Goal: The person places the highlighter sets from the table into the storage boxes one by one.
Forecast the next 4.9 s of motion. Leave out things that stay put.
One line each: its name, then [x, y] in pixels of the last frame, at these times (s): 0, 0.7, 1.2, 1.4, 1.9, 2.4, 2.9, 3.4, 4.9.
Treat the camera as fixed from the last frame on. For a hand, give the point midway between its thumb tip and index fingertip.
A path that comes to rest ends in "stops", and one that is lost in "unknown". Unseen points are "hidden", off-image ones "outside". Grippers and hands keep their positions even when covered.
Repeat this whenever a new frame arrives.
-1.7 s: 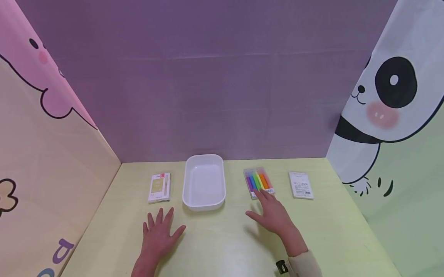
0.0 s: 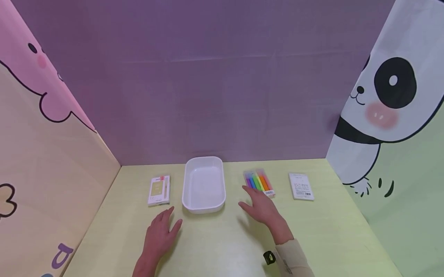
right hand: [235, 193] [228, 185] [228, 181] [226, 179] [224, 176] [222, 175] [219, 174] stops

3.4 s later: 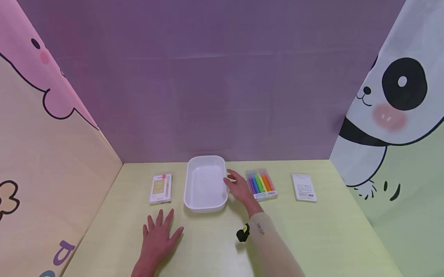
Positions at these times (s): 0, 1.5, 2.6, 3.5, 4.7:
left hand: [173, 216] [173, 216] [169, 215] [167, 212] [164, 206]

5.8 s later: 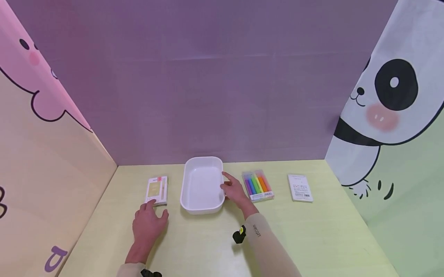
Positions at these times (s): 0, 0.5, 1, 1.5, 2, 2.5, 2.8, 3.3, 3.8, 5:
left hand: [155, 204] [154, 202] [154, 198] [156, 194] [156, 192] [156, 191] [156, 192] [155, 192] [156, 193] [154, 189]

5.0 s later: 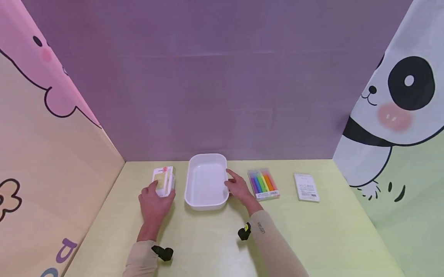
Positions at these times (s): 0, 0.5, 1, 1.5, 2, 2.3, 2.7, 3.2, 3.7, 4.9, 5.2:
small white and pink highlighter box: [162, 182] [163, 177] [171, 171] [180, 168] [186, 167] [189, 167] [191, 168] [196, 170] [198, 173] [206, 188] [205, 187]
left hand: [161, 185] [162, 182] [169, 176] [178, 173] [184, 171] [186, 172] [189, 172] [194, 174] [196, 177] [198, 175] [194, 177]

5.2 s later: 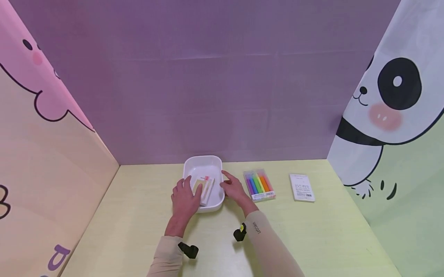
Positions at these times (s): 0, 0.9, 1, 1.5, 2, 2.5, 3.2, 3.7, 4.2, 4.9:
left hand: [190, 180] [179, 183] [179, 182] [178, 180] [180, 180] stops
right hand: [215, 176] [215, 176] [215, 176] [216, 176] [216, 175] [217, 175] [217, 175] [216, 175] [219, 175] [224, 180]

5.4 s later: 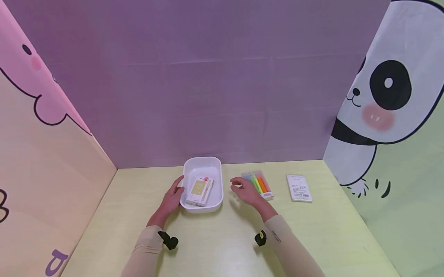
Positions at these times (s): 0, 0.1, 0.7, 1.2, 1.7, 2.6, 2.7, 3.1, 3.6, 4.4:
right hand: [225, 182] [225, 182] [228, 183] [233, 183] [236, 183] [243, 183] stops

